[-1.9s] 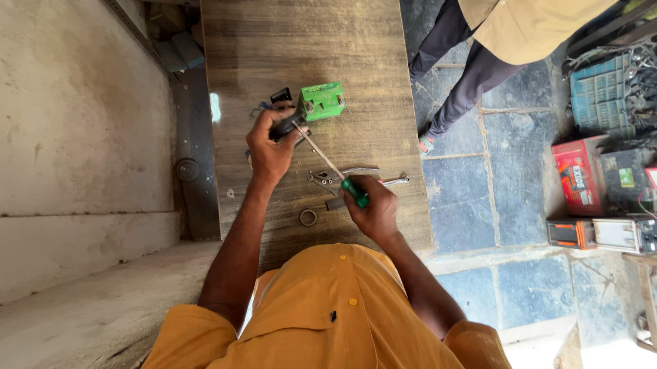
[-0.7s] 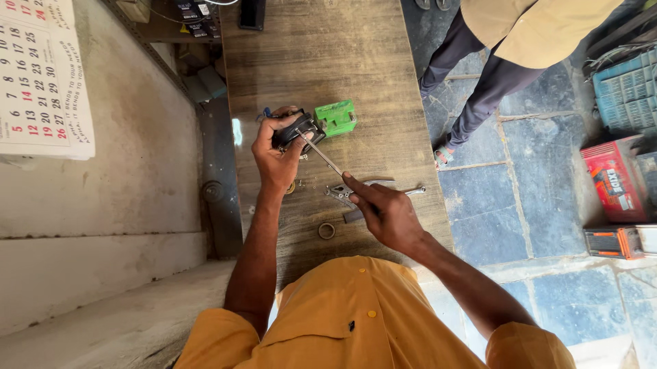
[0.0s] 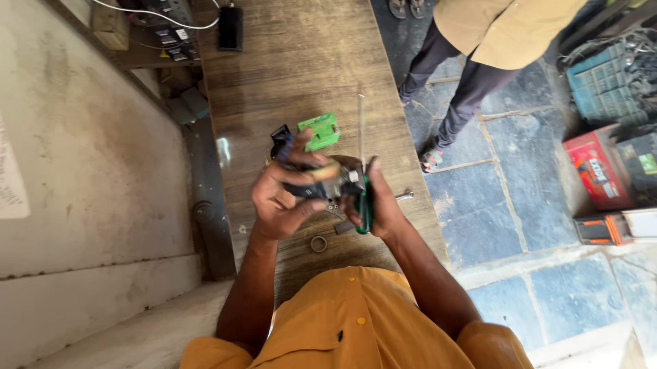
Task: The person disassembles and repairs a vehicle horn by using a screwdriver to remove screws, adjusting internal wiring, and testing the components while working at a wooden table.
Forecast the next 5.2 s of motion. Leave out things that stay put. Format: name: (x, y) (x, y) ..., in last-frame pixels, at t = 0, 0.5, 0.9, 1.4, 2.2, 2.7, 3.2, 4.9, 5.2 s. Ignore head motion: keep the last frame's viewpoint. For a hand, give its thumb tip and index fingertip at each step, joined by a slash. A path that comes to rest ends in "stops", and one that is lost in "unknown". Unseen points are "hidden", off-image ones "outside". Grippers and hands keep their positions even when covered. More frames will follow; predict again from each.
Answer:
black and gold vehicle horn: (316, 179) (320, 153) (321, 151) (327, 162) (314, 180) (322, 159) (285, 165) hidden hidden
green-handled screwdriver: (362, 174) (405, 167) (402, 172) (374, 238) (360, 268) (353, 187) (339, 179) hidden (362, 195)
coiled blue wire: (262, 127) (288, 117) (286, 113) (274, 125) hidden hidden hidden hidden hidden
left hand: (325, 202)/(312, 181) (331, 185)/(290, 160) (338, 181)/(328, 171) (334, 183)/(305, 154) (338, 186)/(301, 154) (328, 174)/(323, 148) (287, 156)/(280, 143) unknown
right hand: (377, 162)/(344, 193) (364, 176)/(363, 175) (359, 176)/(363, 165) (358, 191)/(359, 179) (342, 214)/(343, 210) (339, 186)/(345, 173) (355, 204)/(350, 182) (353, 223)/(362, 210) (368, 207)/(362, 203)

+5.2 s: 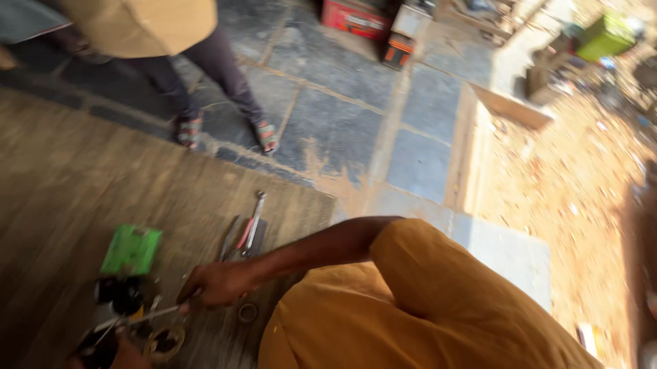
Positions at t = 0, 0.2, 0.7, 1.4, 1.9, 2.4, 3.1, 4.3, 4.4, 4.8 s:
green-handled screwdriver: (164, 311) (159, 341) (169, 310) (170, 332) (123, 339) (106, 265) (82, 296) (83, 309) (76, 306) (92, 292)
small steel spanner: hidden hidden hidden hidden (100, 355) (109, 327) (101, 339) (96, 352) (95, 344) (110, 334)
right hand: (180, 314)/(175, 312) (182, 340)/(171, 334) (195, 314)/(187, 307) (191, 322)/(186, 309) (113, 339)/(102, 340) (106, 323)/(107, 327) (90, 338)/(104, 340) (86, 335)/(96, 350) (86, 330)/(98, 345) (96, 331)/(109, 332)

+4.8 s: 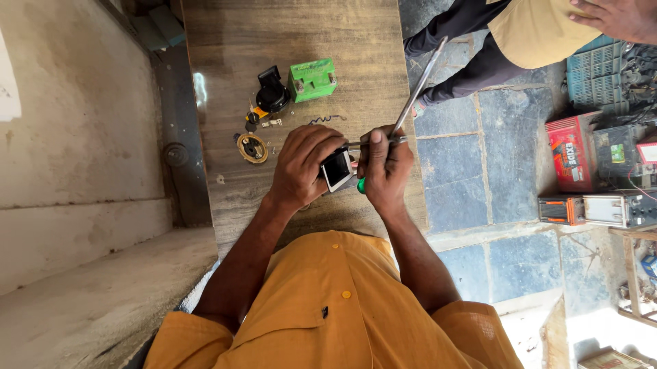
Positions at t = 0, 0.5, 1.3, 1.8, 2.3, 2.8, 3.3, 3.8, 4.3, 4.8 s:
black and gold vehicle horn: (333, 164) (334, 159) (332, 151) (345, 137) (317, 136) (316, 141) (314, 138) (313, 133) (312, 140) (312, 141)
green-handled screwdriver: (404, 114) (360, 121) (374, 130) (385, 146) (379, 165) (376, 129) (365, 129) (376, 123) (370, 123) (368, 125)
small steel spanner: (372, 142) (354, 144) hidden hidden (374, 142) (355, 141) (349, 145) (357, 137) (351, 140) (351, 139)
left hand: (348, 166)/(340, 140) (331, 163)/(336, 141) (341, 177)/(329, 119) (344, 153)/(322, 124) (335, 149)/(325, 122) (334, 153)/(330, 125) (328, 149)/(323, 122) (325, 143)/(318, 117) (328, 148)/(323, 122) (329, 149)/(322, 124)
right hand: (376, 133)/(369, 140) (350, 135)/(351, 141) (351, 144)/(352, 141) (378, 136)/(371, 139) (394, 139)/(376, 143) (373, 134)/(356, 142) (345, 139)/(340, 142) (361, 136)/(349, 137) (355, 134)/(346, 137) (352, 134)/(344, 138)

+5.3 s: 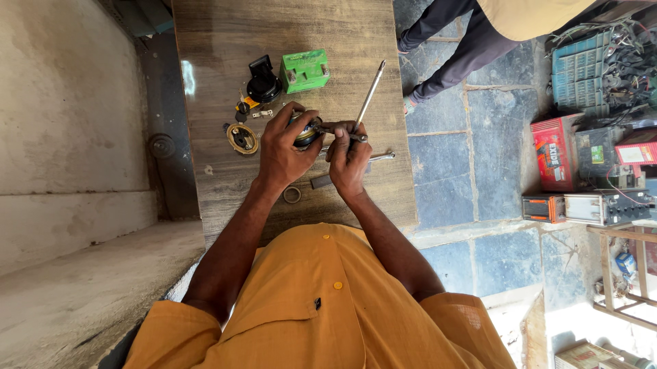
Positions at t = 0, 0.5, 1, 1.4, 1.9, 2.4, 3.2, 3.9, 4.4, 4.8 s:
black and gold vehicle horn: (305, 130) (307, 128) (321, 121) (329, 120) (329, 128) (318, 124) (305, 117) (300, 113) (302, 114) (304, 121)
green-handled screwdriver: (360, 117) (358, 119) (410, 121) (374, 111) (347, 122) (382, 125) (372, 115) (368, 118) (358, 116) (367, 133)
small steel spanner: (343, 133) (341, 137) (382, 134) (375, 136) (367, 139) (358, 142) (340, 130) (345, 128) (344, 125) (344, 144)
left hand: (322, 138)/(316, 112) (323, 139)/(318, 112) (336, 138)/(330, 109) (317, 142)/(316, 111) (330, 134)/(329, 113) (325, 139)/(319, 111) (319, 137)/(306, 101) (311, 132)/(306, 102) stops
right hand: (341, 128)/(333, 128) (337, 131)/(332, 132) (398, 126)/(369, 128) (358, 129)/(360, 107) (336, 139)/(337, 125) (367, 136)/(352, 142) (354, 128)/(342, 129) (360, 118)/(344, 122) (355, 116)/(342, 124) (348, 144)/(342, 142)

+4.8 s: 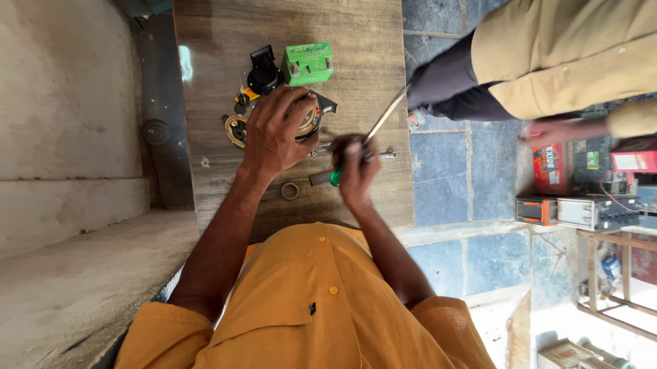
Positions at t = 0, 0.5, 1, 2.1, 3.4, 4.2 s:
green-handled screwdriver: (372, 131) (363, 115) (360, 118) (364, 112) (327, 140) (328, 135)
small steel spanner: (347, 141) (348, 124) (347, 127) (347, 123) (331, 145) (331, 148)
right hand: (352, 142)/(345, 140) (359, 119)/(342, 124) (358, 121)/(343, 126) (362, 118)/(343, 122) (338, 135)/(334, 132) (332, 140)/(328, 135)

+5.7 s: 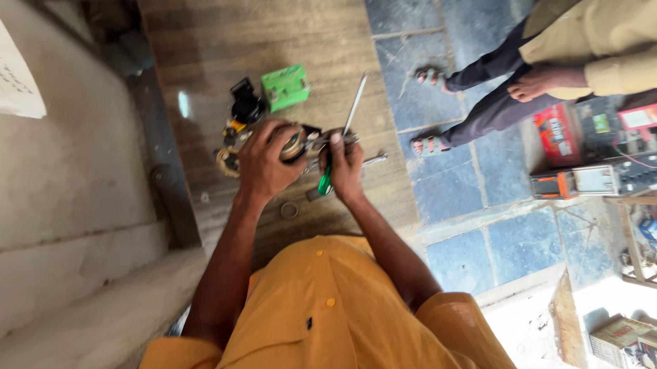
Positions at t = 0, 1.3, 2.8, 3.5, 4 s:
black and gold vehicle horn: (294, 144) (293, 145) (298, 149) (300, 156) (298, 160)
green-handled screwdriver: (346, 131) (337, 128) (347, 136) (330, 145) (325, 132)
small steel spanner: (333, 141) (327, 141) (333, 150) (327, 158) (331, 149)
left hand: (302, 152)/(298, 128) (303, 152)/(295, 129) (309, 162)/(307, 146) (311, 164)/(306, 148) (313, 168)/(306, 151)
right hand: (337, 135)/(324, 144) (330, 135)/(323, 143) (334, 146)/(331, 149) (322, 155)/(322, 154) (318, 145)/(321, 151)

